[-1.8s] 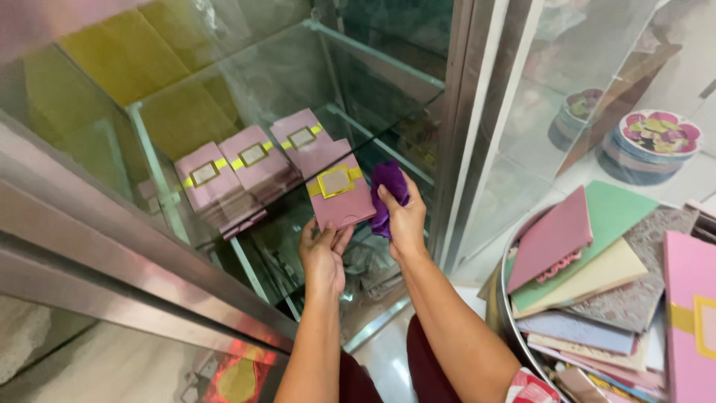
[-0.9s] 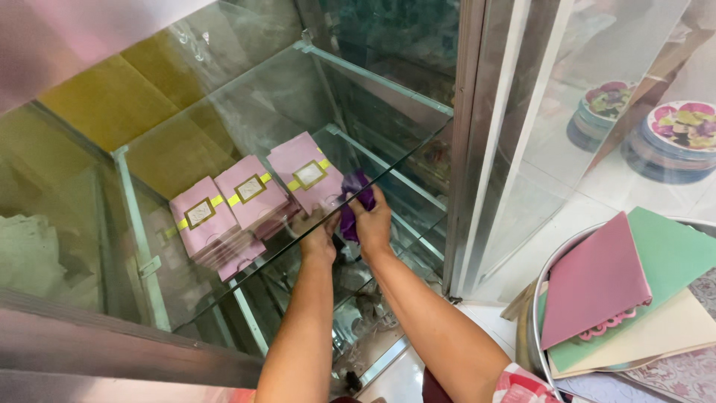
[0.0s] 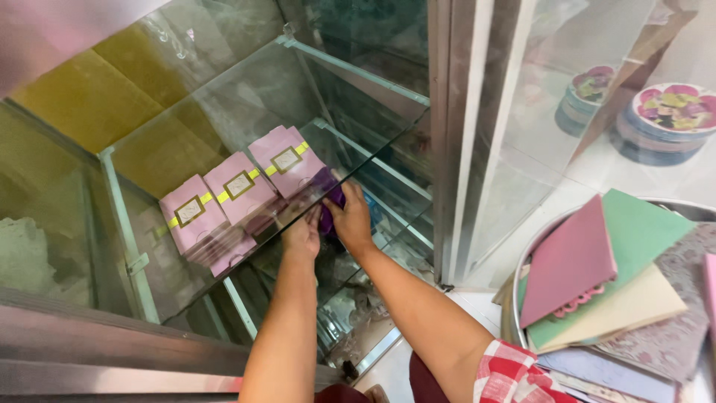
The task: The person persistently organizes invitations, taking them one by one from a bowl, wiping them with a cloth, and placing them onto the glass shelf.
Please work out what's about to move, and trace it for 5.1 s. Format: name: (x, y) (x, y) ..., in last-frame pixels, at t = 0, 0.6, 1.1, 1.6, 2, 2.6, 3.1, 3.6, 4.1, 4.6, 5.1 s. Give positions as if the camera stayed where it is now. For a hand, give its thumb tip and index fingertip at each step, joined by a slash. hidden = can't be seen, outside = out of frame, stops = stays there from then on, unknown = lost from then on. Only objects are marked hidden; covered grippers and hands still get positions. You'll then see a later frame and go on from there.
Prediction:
purple cloth: (328, 197) (385, 273) outside outside outside outside outside outside (529, 370) outside (455, 323)
pink invitation with gold band: (710, 297) (710, 297) (710, 297) (710, 297) outside outside outside (569, 325) (445, 328) (445, 321) (415, 349)
left hand: (302, 200)/(302, 194) (348, 262)/(350, 250) (481, 350)/(490, 328) outside outside outside outside (516, 402)/(493, 358) (400, 400)/(383, 370) (397, 397)/(384, 364) outside/(359, 379)
right hand: (320, 198)/(330, 165) (373, 284)/(393, 250) outside/(614, 390) outside outside outside outside outside (521, 383)/(533, 338) outside/(422, 402) (456, 335)/(460, 303)

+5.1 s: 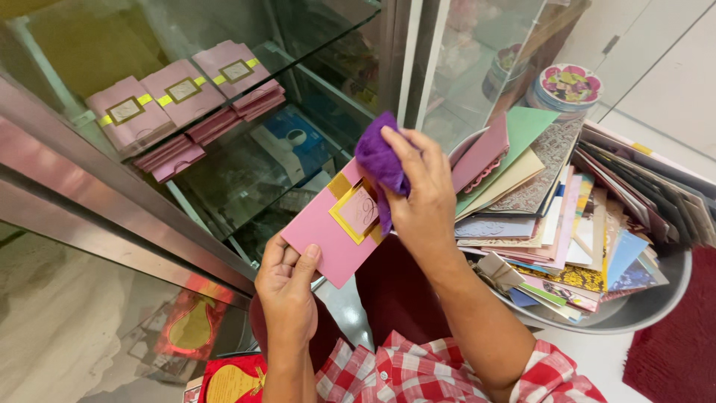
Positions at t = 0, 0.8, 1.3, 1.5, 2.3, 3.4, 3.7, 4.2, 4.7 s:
purple cloth: (383, 160) (380, 159) (322, 248) (345, 217) (340, 229) (345, 177) (338, 154) (309, 123) (298, 106)
pink invitation with gold band: (350, 215) (344, 216) (334, 199) (332, 202) (329, 197) (303, 168) (283, 132) (252, 89) (249, 80)
left hand: (313, 256)/(301, 234) (305, 258)/(296, 239) (296, 252)/(287, 233) (297, 253)/(287, 237) (299, 246)/(284, 234) (303, 213)/(273, 196) (286, 177)/(254, 164) (267, 129)/(231, 122) (261, 113)/(236, 112)
right hand: (383, 175)/(387, 138) (381, 172)/(385, 135) (345, 267)/(315, 235) (363, 233)/(345, 201) (349, 249)/(334, 214) (338, 184)/(348, 151) (327, 152)/(341, 130) (309, 117)/(321, 108) (296, 99)/(307, 94)

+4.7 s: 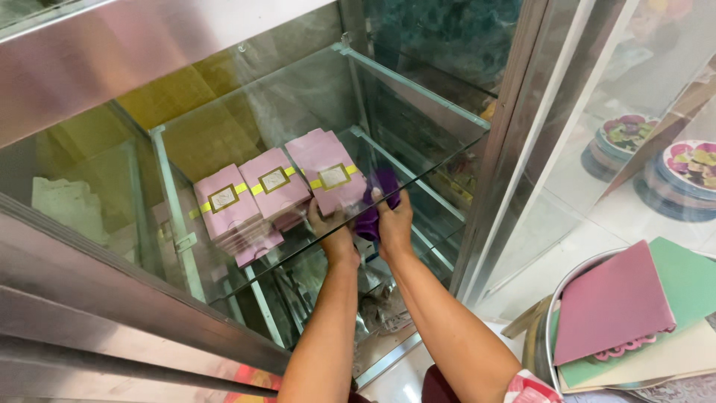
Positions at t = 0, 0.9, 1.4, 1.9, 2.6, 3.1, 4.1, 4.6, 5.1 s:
purple cloth: (377, 199) (364, 171) (352, 181) (359, 197) (383, 340) outside outside outside outside
pink invitation with gold band: (332, 176) (325, 158) (321, 157) (318, 155) hidden hidden hidden hidden hidden
left hand: (340, 204)/(316, 200) (324, 188)/(308, 181) (321, 185)/(312, 176) (342, 209)/(325, 198) outside outside outside outside outside
right hand: (377, 194)/(387, 186) (358, 164)/(377, 151) (339, 177)/(356, 157) (351, 184)/(363, 174) (377, 330)/(384, 306) outside/(318, 400) outside outside outside

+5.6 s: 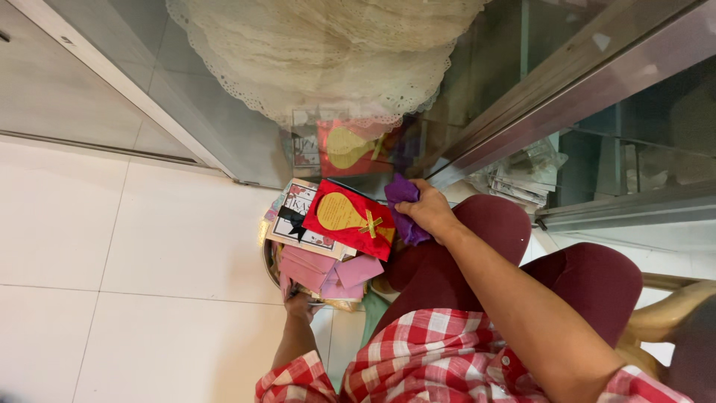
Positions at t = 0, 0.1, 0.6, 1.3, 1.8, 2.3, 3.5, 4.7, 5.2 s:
purple cloth: (405, 208) (406, 208) (410, 209) (413, 209) (454, 226) (462, 230) (461, 234) (465, 234) (493, 267)
stack of pink invitations: hidden hidden hidden hidden hidden hidden (326, 270) (316, 300) (409, 285)
left hand: (322, 288)/(307, 282) (319, 301)/(292, 282) (317, 302)/(303, 290) (312, 301)/(299, 288) (255, 268)/(242, 259) (299, 236)/(283, 241) (322, 248)/(301, 257) (285, 313)/(277, 317) unknown
right hand: (393, 212)/(403, 191) (394, 213)/(405, 193) (397, 213)/(408, 194) (397, 210)/(408, 189) (443, 230)/(446, 203) (454, 234)/(457, 211) (452, 237)/(454, 212) (458, 239)/(453, 209) (484, 280)/(479, 232)

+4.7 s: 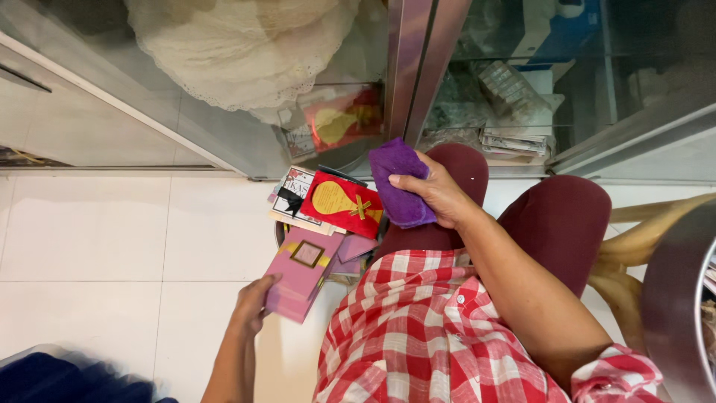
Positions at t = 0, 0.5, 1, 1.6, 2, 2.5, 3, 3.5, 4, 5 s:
purple cloth: (402, 182) (420, 205) outside outside outside outside outside outside outside outside
stack of pink invitations: (304, 266) (354, 234) (440, 177) outside outside outside outside stops
right hand: (391, 186)/(392, 162) (405, 215)/(406, 176) (672, 316)/outside unknown

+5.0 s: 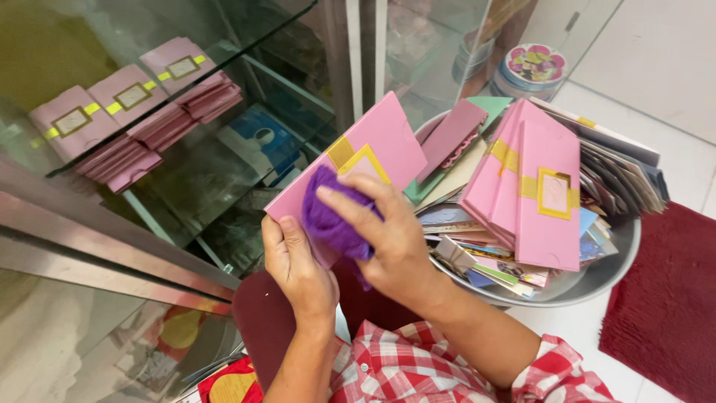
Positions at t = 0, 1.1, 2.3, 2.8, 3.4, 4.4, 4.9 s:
purple cloth: (338, 217) (292, 185) (295, 232) (293, 152) (226, 146) (196, 123) (192, 122)
pink invitation with gold band: (352, 174) (300, 211) (283, 207) (241, 146) (156, 125) (138, 104) (137, 95)
left hand: (288, 223)/(305, 211) (249, 255)/(268, 243) (219, 237)/(233, 227) (230, 201)/(213, 194) (175, 160)/(151, 169) (168, 142)/(155, 151) (174, 139)/(170, 129)
right hand: (338, 232)/(326, 196) (297, 204)/(274, 166) (300, 253)/(279, 216) (278, 146)/(293, 119) (215, 133)/(226, 122) (184, 111)/(199, 102) (182, 111)/(196, 95)

